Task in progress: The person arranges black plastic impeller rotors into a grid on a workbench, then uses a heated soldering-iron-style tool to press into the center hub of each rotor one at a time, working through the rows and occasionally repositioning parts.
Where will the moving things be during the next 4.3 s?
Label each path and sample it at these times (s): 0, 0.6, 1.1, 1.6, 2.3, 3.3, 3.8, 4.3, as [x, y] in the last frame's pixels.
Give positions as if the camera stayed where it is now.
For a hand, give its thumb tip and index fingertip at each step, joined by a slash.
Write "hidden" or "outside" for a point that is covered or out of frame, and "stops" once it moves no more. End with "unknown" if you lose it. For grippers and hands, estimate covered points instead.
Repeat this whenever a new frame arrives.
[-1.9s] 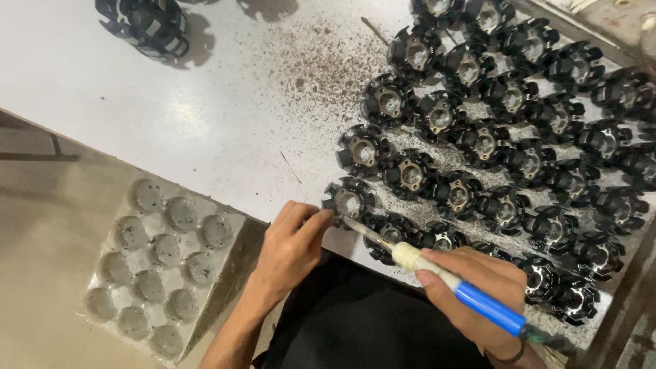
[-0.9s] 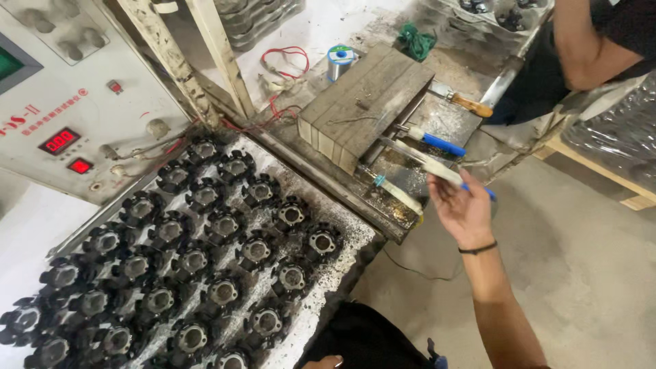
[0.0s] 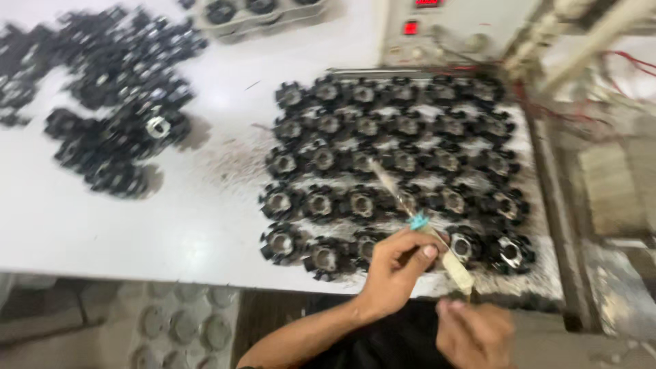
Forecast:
cream soldering iron with teal collar: [428, 234] [359, 247] [351, 253] [350, 255] [350, 254] [349, 214] [342, 216] [348, 218]
left hand: [435, 251]/[444, 248] [267, 275]/[266, 258] [282, 275]/[281, 264] [281, 281]/[282, 263] [277, 280]/[277, 264] [278, 242]/[274, 225] [280, 239]/[280, 226] [276, 240]/[280, 225]
right hand: [436, 301]/[436, 296] [360, 254]/[352, 240] [361, 261]/[351, 248] [361, 264]/[351, 252] [364, 260]/[353, 250] [356, 220]/[347, 210] [350, 223]/[343, 213] [355, 226]/[347, 215]

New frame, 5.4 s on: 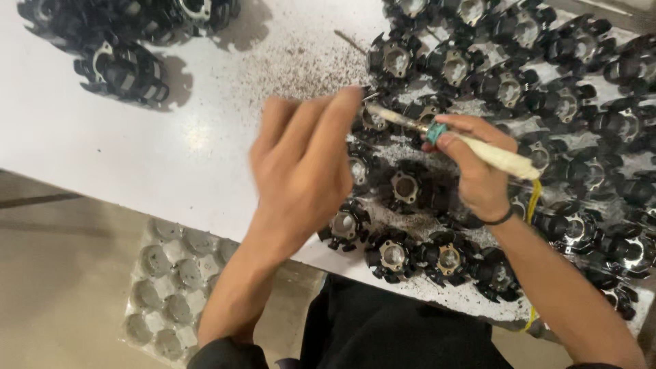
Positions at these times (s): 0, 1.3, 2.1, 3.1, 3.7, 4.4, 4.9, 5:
cream soldering iron with teal collar: [453, 139] [450, 134] [465, 122] [448, 103] [457, 101] [479, 30] [465, 55] [466, 53]
thin solder wire: hidden hidden hidden [287, 201] [289, 205] [287, 204] [302, 168] [303, 169]
left hand: [324, 137]/[341, 109] [349, 131]/[351, 130] [353, 122]/[349, 124] [360, 65]/[369, 60] [360, 70]/[367, 72] outside [376, 22]/[382, 11] [379, 19]/[381, 16]
right hand: [449, 137]/[442, 118] [440, 140]/[430, 125] [457, 121]/[447, 103] [439, 98]/[435, 81] [447, 98]/[445, 79] [475, 25]/[472, 4] [454, 51]/[453, 32] [456, 51]/[453, 32]

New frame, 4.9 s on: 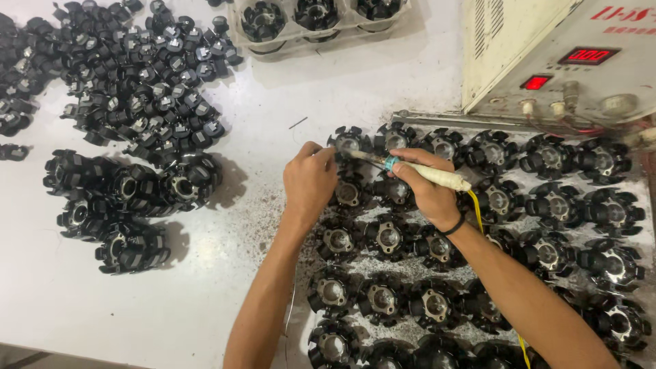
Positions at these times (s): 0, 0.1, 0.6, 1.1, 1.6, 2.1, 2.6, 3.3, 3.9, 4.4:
cream soldering iron with teal collar: [407, 168] [407, 167] [408, 156] [408, 157] [406, 151] [453, 157] [448, 168] [452, 168] [468, 205] [455, 219]
thin solder wire: [292, 287] [294, 287] [292, 281] [295, 279] [292, 281] [290, 287] [319, 260] [320, 263] [300, 298] outside
left hand: [331, 158]/[334, 149] [333, 154]/[335, 151] [332, 154]/[337, 148] [333, 150]/[334, 150] [332, 146]/[334, 144] [361, 96]/[375, 88] [374, 143]/[378, 140] [373, 145]/[378, 144] [371, 189]/[376, 185] [376, 201]/[375, 195]
right hand: [397, 168]/[392, 153] [399, 168]/[393, 153] [401, 158]/[392, 146] [401, 158]/[392, 145] [397, 153]/[389, 142] [444, 153]/[439, 139] [441, 167]/[436, 153] [445, 167]/[440, 152] [461, 197]/[456, 180] [449, 217]/[444, 201]

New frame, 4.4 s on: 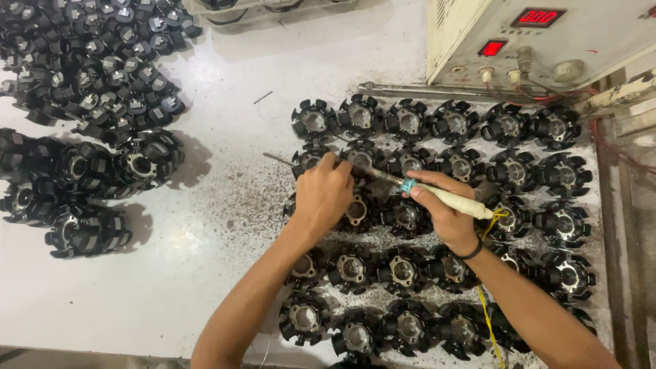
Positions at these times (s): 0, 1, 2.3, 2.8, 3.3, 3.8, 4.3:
cream soldering iron with teal collar: [422, 191] [423, 185] [421, 243] [422, 253] [426, 250] [419, 255] [431, 303]
thin solder wire: [266, 346] [274, 323] hidden hidden hidden hidden hidden
left hand: [345, 177]/[345, 171] [343, 171]/[344, 172] [337, 221]/[339, 216] [340, 226]/[344, 220] [338, 225]/[345, 218] [339, 221]/[344, 210] [334, 286]/[337, 270]
right hand: [416, 189]/[411, 174] [419, 185]/[413, 170] [415, 240]/[408, 224] [415, 249]/[411, 232] [416, 248]/[411, 231] [412, 252]/[408, 233] [424, 306]/[417, 284]

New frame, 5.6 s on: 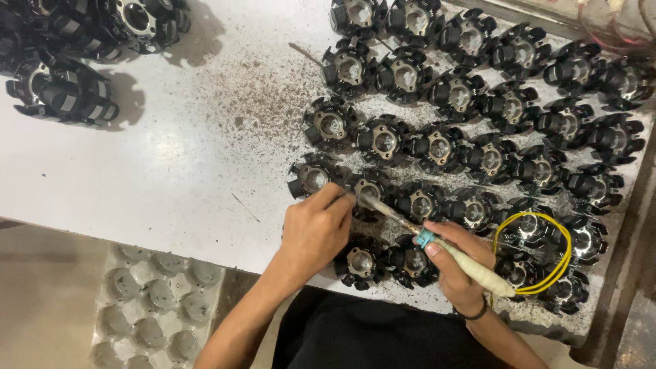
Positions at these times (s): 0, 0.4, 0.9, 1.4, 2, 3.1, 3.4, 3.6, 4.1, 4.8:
cream soldering iron with teal collar: [438, 247] [504, 260] [427, 322] [425, 328] [431, 326] [462, 339] [467, 332] [467, 333] [470, 336] [485, 283]
left hand: [346, 209]/[351, 199] [317, 216]/[323, 206] [335, 280]/[342, 267] [336, 283]/[345, 266] [338, 280]/[343, 268] [381, 277]/[390, 263] [376, 284]/[391, 263] [382, 277]/[394, 261] [383, 274]/[395, 261] [396, 233]/[425, 217]
right hand: [430, 249]/[429, 226] [484, 262]/[483, 238] [422, 321]/[420, 299] [420, 327]/[417, 301] [422, 326]/[418, 301] [457, 332]/[454, 309] [465, 329]/[458, 304] [466, 330]/[460, 305] [465, 333]/[458, 306] [488, 282]/[489, 262]

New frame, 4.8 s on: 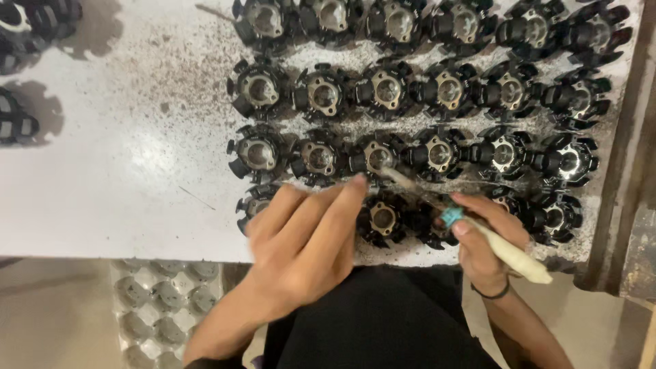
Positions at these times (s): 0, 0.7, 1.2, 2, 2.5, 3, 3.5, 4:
cream soldering iron with teal collar: [466, 225] [453, 222] [452, 224] [453, 223] [447, 226] [655, 296] outside outside
left hand: [335, 193]/[355, 168] [357, 186]/[363, 168] [357, 181]/[361, 164] [354, 180]/[359, 164] [357, 177]/[361, 164] [391, 278]/[409, 279] [414, 254]/[422, 255] [417, 243]/[423, 244]
right hand: [469, 225]/[468, 203] [446, 221]/[441, 197] [448, 220]/[444, 195] [446, 221]/[441, 196] [439, 223]/[436, 198] outside outside/[636, 229] outside

